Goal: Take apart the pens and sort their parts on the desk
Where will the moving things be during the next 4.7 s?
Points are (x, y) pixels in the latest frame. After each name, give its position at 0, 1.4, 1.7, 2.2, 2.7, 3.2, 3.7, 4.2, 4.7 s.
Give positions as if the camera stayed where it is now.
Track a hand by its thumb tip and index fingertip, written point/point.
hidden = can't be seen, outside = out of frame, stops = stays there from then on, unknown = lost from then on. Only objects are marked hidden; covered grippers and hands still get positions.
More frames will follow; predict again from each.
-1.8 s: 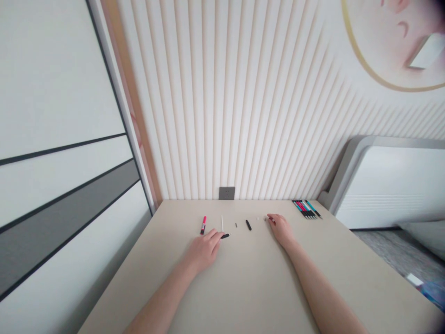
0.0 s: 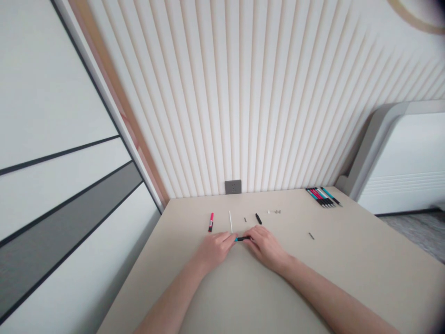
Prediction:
teal pen barrel: (236, 239) (230, 237) (227, 236) (229, 239) hidden hidden hidden hidden hidden
left hand: (233, 242)/(236, 238) (226, 243)/(243, 231) (223, 243)/(240, 229) (230, 244)/(242, 235) (236, 246)/(237, 248) (239, 247)/(239, 248) (239, 247)/(238, 247) (239, 247)/(237, 248) (231, 241)/(236, 242)
right hand: (246, 241)/(243, 239) (250, 236)/(246, 234) (255, 231)/(252, 228) (251, 239)/(246, 237) (248, 245)/(243, 246) (245, 247)/(243, 246) (245, 245)/(243, 246) (247, 245)/(243, 246) (252, 239)/(243, 236)

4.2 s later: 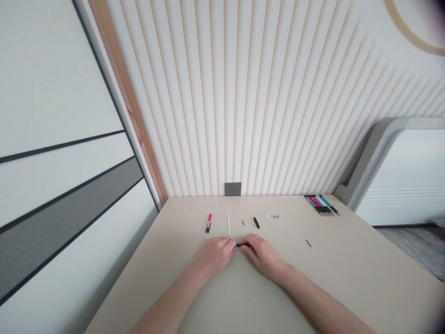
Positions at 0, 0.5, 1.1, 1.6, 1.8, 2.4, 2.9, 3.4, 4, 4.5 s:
black pen grip section: (244, 245) (248, 238) (254, 232) (259, 230) (264, 229) (257, 219) (263, 221) stops
left hand: (235, 249)/(234, 250) (228, 243)/(233, 243) stops
right hand: (244, 247)/(240, 248) (249, 242)/(241, 238) (249, 235)/(248, 235) (260, 222)/(255, 226) (267, 218)/(257, 218) (260, 222)/(256, 213) (264, 223)/(263, 225) (264, 228)/(264, 228) stops

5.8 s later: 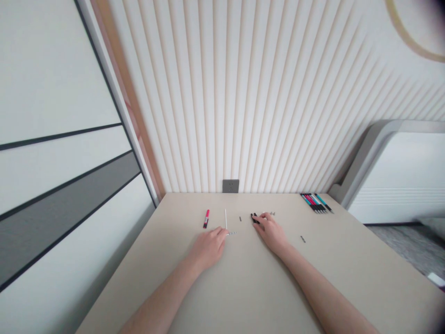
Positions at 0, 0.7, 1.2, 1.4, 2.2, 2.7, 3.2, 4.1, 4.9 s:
small metal spring: (233, 233) (234, 233) (234, 234) (233, 234) (234, 233) (233, 233) (234, 233) (242, 225) (243, 219)
right hand: (257, 224)/(253, 218) (255, 222)/(253, 217) (255, 222)/(253, 218) (255, 222)/(253, 219) (256, 222)/(253, 217) (255, 221)/(252, 218) (251, 223)/(246, 219) (246, 226)/(244, 227) (244, 222)/(245, 223)

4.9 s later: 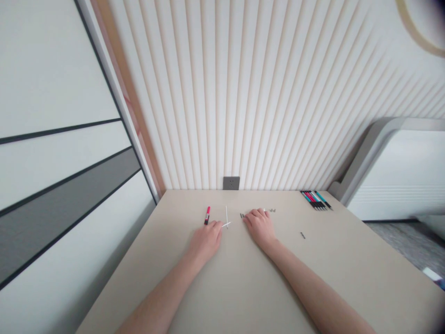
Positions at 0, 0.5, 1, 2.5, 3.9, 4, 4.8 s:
right hand: (245, 218)/(245, 220) (245, 217)/(245, 219) (251, 215)/(249, 215) (257, 219)/(250, 212) (255, 215)/(253, 211) stops

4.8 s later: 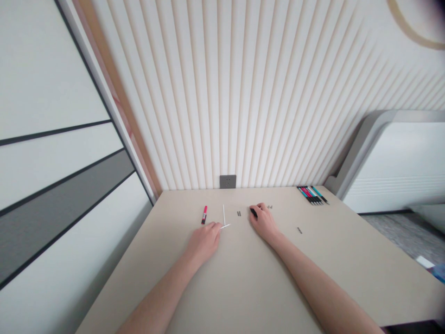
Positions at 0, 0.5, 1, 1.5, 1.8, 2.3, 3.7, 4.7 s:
teal pen barrel: hidden hidden hidden hidden hidden hidden (218, 225) (235, 225)
white ink refill: (225, 225) (228, 226) (229, 222) (234, 213) (227, 217) (226, 215) stops
left hand: (220, 230)/(222, 232) (222, 230)/(225, 231) (220, 225)/(218, 228) (221, 231)/(225, 224) (223, 232)/(228, 223) (223, 232)/(228, 225) (223, 224)/(227, 219) (230, 233)/(234, 234)
right hand: (252, 213)/(249, 209) (236, 226)/(233, 227) (240, 223)/(238, 225) (245, 220)/(245, 225) (234, 225)/(234, 226) (234, 228)/(226, 225) (226, 245)/(221, 240) (244, 217)/(240, 215)

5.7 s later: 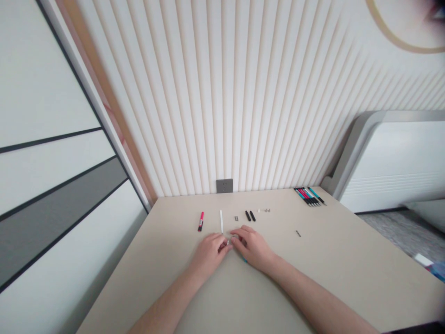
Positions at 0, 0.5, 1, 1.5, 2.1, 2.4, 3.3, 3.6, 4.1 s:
small white plastic pen part: (228, 241) (230, 241) (261, 211) hidden hidden hidden (261, 213) stops
left hand: (229, 245)/(226, 251) (231, 244)/(229, 248) (231, 243)/(230, 251) (230, 243)/(230, 251) (230, 243)/(229, 252) (229, 243)/(229, 252) (235, 256)/(243, 249) (235, 258)/(244, 254) (241, 265)/(240, 256)
right hand: (234, 240)/(229, 236) (233, 237)/(232, 242) (263, 212)/(261, 213) (261, 212)/(259, 210) (258, 213)/(257, 215) (259, 213)/(258, 212) (262, 214)/(260, 213) (244, 235)/(240, 232) (240, 241)/(236, 240)

